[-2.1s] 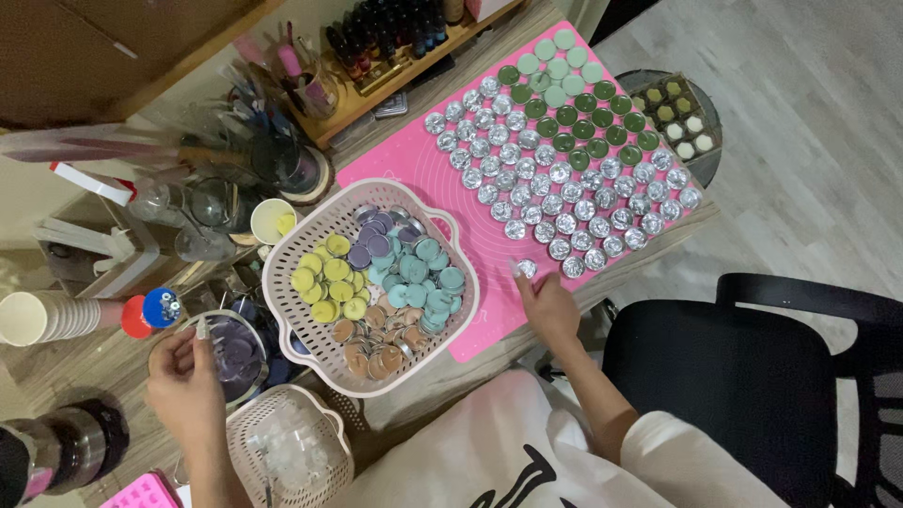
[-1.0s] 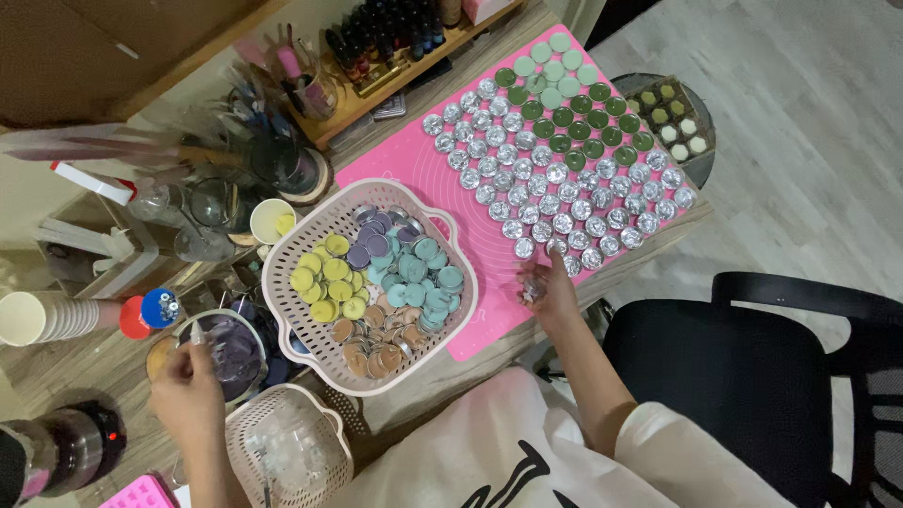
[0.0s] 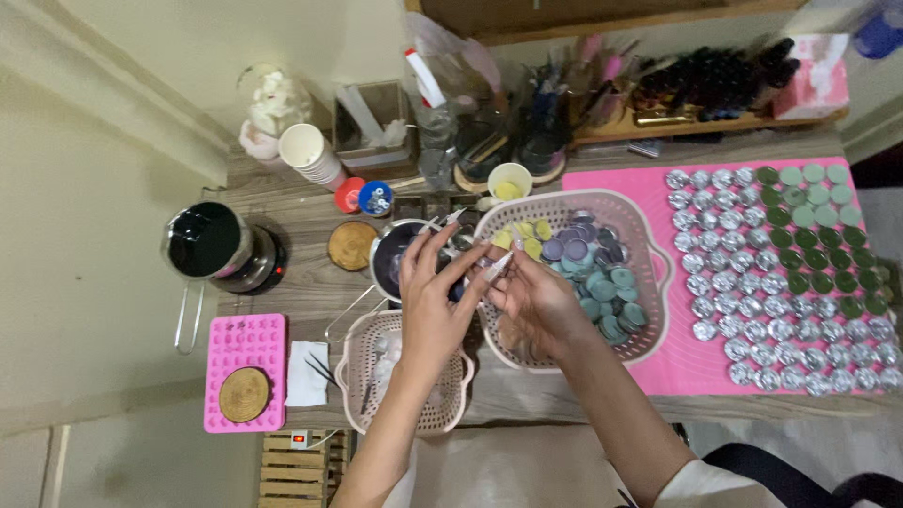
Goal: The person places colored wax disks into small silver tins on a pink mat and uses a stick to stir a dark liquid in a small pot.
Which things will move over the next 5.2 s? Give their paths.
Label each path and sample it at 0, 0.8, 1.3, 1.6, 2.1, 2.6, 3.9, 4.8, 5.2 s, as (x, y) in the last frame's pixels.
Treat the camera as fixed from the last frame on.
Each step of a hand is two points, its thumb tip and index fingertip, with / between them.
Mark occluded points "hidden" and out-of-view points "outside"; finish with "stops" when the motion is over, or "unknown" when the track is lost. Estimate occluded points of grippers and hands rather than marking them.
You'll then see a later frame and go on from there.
silver tealight tin: (480, 268) (403, 254) (401, 256) (414, 256) (409, 259) (416, 257) (302, 271) (365, 296) (370, 286)
purple wax disk: hidden hidden hidden (414, 256) (409, 259) (418, 257) (302, 271) (365, 296) (370, 286)
small cream-handled metal tool: hidden hidden (472, 204) (472, 204) (472, 204) (472, 204) (472, 204) (478, 189) (480, 183)
left hand: (487, 277)/(483, 248) (393, 255)/(403, 252) (383, 252)/(383, 246) (396, 252)/(409, 252) (394, 253)/(407, 251) (398, 253)/(417, 251) (277, 267)/(302, 247) (345, 293)/(372, 291) (344, 285)/(378, 272)
right hand: (521, 245)/(490, 248) (414, 255)/(428, 220) (412, 236)/(409, 229) (428, 238)/(416, 259) (418, 240)/(408, 261) (426, 237)/(412, 261) (422, 332)/(427, 323) (478, 201)/(492, 179) (472, 194)/(476, 181)

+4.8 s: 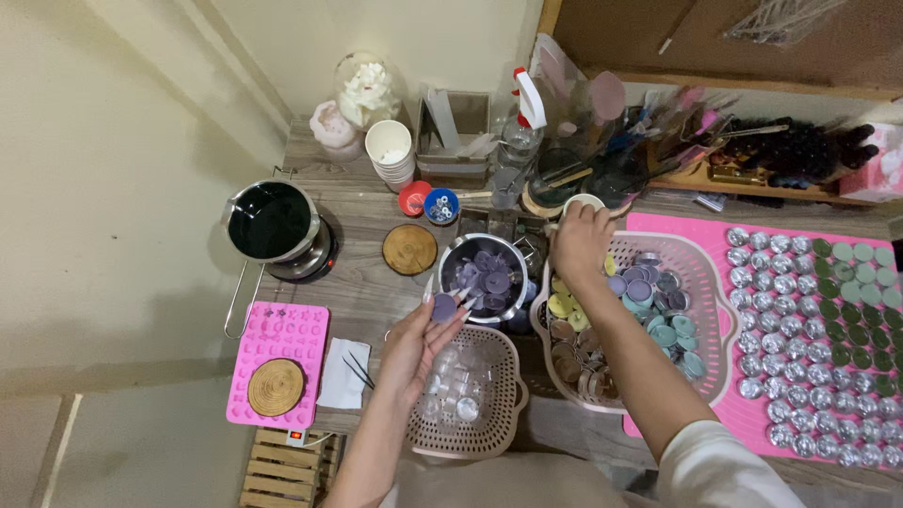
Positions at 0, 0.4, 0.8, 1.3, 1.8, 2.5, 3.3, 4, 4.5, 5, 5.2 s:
silver tealight tin: (443, 306) (447, 297) (468, 280) (473, 283) (476, 286) (479, 286) (481, 284) (481, 282) (458, 277) (448, 276) (457, 279)
purple wax disk: (443, 306) (447, 297) (468, 280) (473, 283) (476, 286) (480, 286) (485, 286) (485, 282) hidden hidden hidden
small cream-handled metal tool: (559, 219) (562, 214) (530, 291) (507, 313) (501, 316) (498, 312) (517, 305) (510, 300) (524, 295) stops
left hand: (426, 299)/(447, 302) (424, 291)/(455, 283) (450, 272)/(473, 263) (454, 270)/(475, 263) (466, 276)/(478, 267) (467, 279)/(483, 273) (485, 277)/(481, 266) (475, 267)/(477, 271) (446, 263)/(456, 276) (433, 252)/(461, 262) (452, 258)/(472, 254)
right hand: (554, 231)/(574, 212) (552, 223)/(557, 211) (553, 299)/(541, 302) (513, 330)/(514, 314) (501, 319)/(495, 336) (503, 312)/(494, 329) (515, 308)/(515, 310) (516, 307)/(514, 306) (531, 304)/(528, 298) (533, 302)/(531, 319) (533, 301)/(520, 310)

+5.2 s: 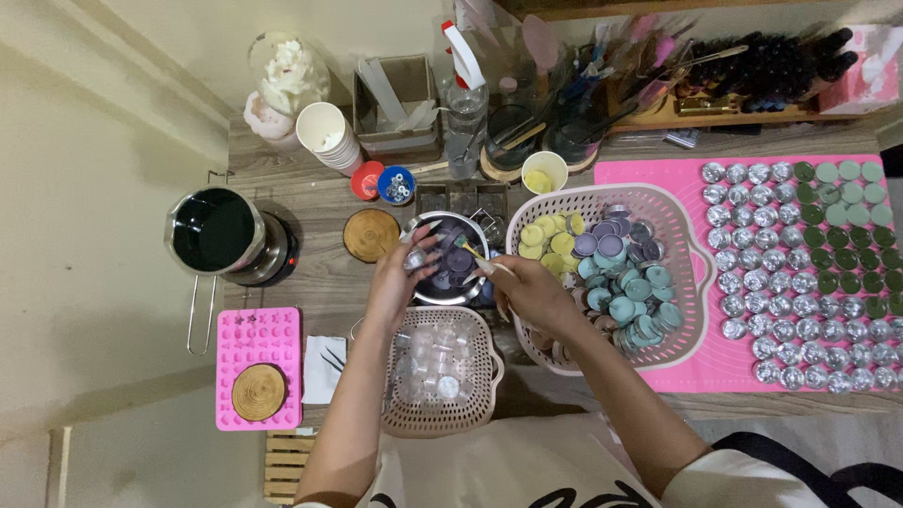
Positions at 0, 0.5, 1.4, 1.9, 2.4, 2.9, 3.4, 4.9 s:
silver tealight tin: (415, 258) (445, 254) (412, 244) (396, 241) (398, 233) (413, 249) (423, 252) (431, 256)
small cream-handled metal tool: (487, 262) (484, 264) (478, 261) (464, 260) (470, 253) (476, 265) (467, 262) (456, 265)
left hand: (404, 238)/(427, 229) (447, 262)/(453, 240) (392, 233)/(420, 224) (376, 226)/(399, 225) (397, 229)/(396, 220) (404, 239)/(412, 231) (423, 252)/(429, 235) (425, 246)/(433, 235)
right hand: (489, 270)/(481, 281) (488, 271)/(478, 280) (481, 273)/(479, 282) (460, 272)/(460, 272) (474, 264)/(468, 256) (477, 272)/(471, 262) (468, 274)/(465, 275) (460, 268)/(451, 270)

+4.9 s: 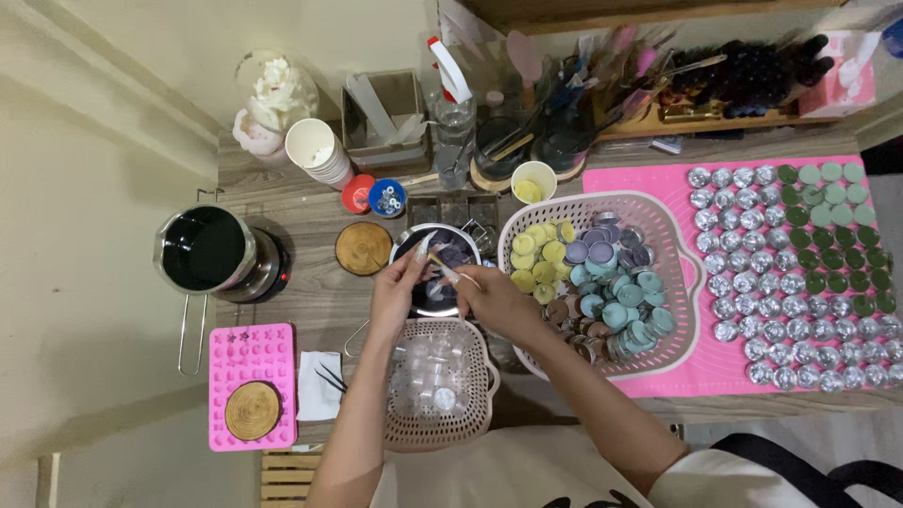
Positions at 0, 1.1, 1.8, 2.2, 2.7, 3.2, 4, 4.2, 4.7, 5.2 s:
silver tealight tin: (427, 264) (425, 261) (403, 241) (469, 270) (598, 309) (718, 347) (733, 357) (738, 354) (733, 323) (733, 323)
small cream-handled metal tool: (453, 272) (456, 273) (470, 265) (519, 277) (633, 314) (744, 366) (740, 380) (748, 380) (752, 373) (761, 360)
left hand: (422, 254)/(429, 243) (415, 255)/(424, 247) (398, 247)/(396, 235) (454, 255)/(466, 255) (589, 287)/(595, 291) (607, 296)/(606, 301) (595, 279)/(593, 288) (584, 280)/(583, 286) (556, 270)/(557, 276) (565, 261)/(569, 269)
right hand: (457, 276)/(449, 278) (461, 281)/(456, 274) (475, 279)/(481, 279) (511, 281)/(514, 271) (624, 316)/(617, 307) (727, 363)/(718, 363) (737, 378)/(719, 379) (747, 374)/(730, 371) (747, 370)/(733, 366) (753, 355)/(732, 358)

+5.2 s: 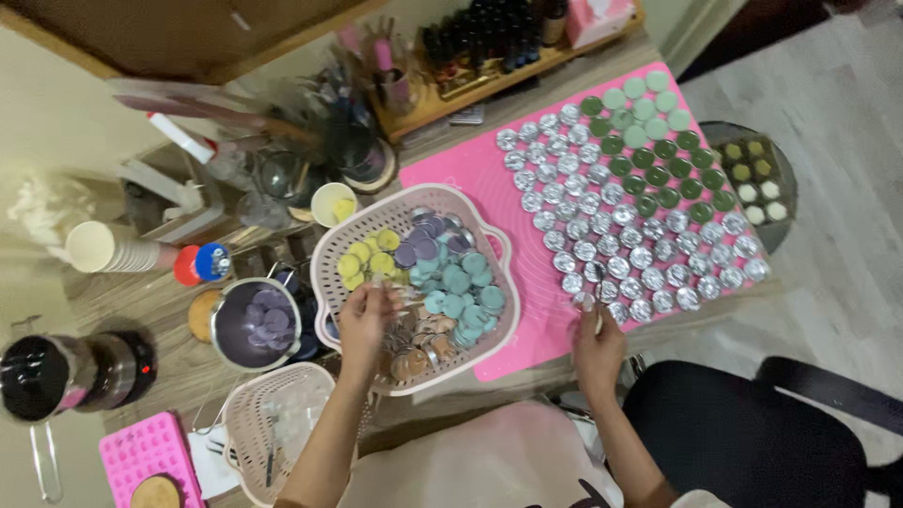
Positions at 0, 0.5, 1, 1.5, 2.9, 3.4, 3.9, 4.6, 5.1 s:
small cream-handled metal tool: (598, 308) (562, 272) (557, 271) (537, 278) (244, 342) (249, 344) (264, 339) (272, 334) (268, 341)
pair of purple tealights in tins: (419, 246) (422, 240) (419, 233) (374, 257) (227, 342) (234, 337) (252, 333) (263, 331) (246, 335)
left hand: (375, 282)/(389, 285) (427, 260)/(425, 227) (427, 263)/(419, 234) (361, 260)/(359, 252) (188, 339)/(218, 312) (212, 329)/(233, 311) (232, 326)/(249, 309) (236, 319)/(254, 300) (232, 332)/(250, 317)
right hand: (587, 306)/(576, 312) (549, 274)/(538, 274) (545, 272)/(532, 271) (524, 284)/(511, 289) (246, 351)/(267, 353) (255, 348)/(274, 365) (260, 342)/(283, 364) (276, 330)/(286, 350) (274, 343)/(290, 357)

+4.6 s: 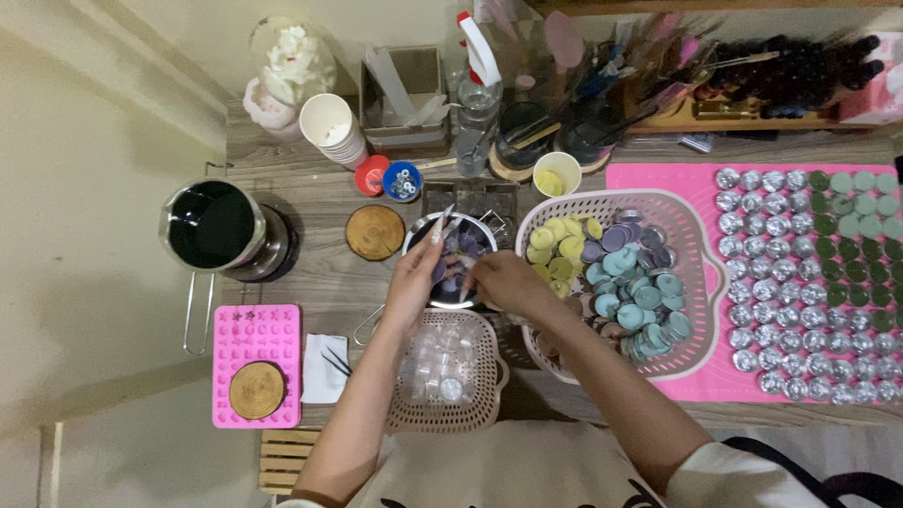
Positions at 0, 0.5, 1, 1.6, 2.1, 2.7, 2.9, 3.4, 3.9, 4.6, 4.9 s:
left hand: (435, 241)/(446, 229) (445, 253)/(452, 245) (437, 250)/(448, 250) (425, 241)/(448, 226) (438, 245)/(458, 233) (440, 238)/(442, 229) (436, 237)/(442, 237) (433, 235)/(450, 236) (430, 233)/(450, 239) (435, 235)/(446, 231) (438, 237)/(451, 228)
right hand: (477, 269)/(472, 291) (485, 281)/(484, 301) (497, 291)/(497, 288) (479, 280)/(470, 305) (475, 279)/(469, 301) (474, 269)/(468, 290) (477, 270)/(471, 288) (483, 272)/(488, 280) (484, 268)/(488, 265) (486, 264)/(480, 275) (485, 264)/(478, 277)

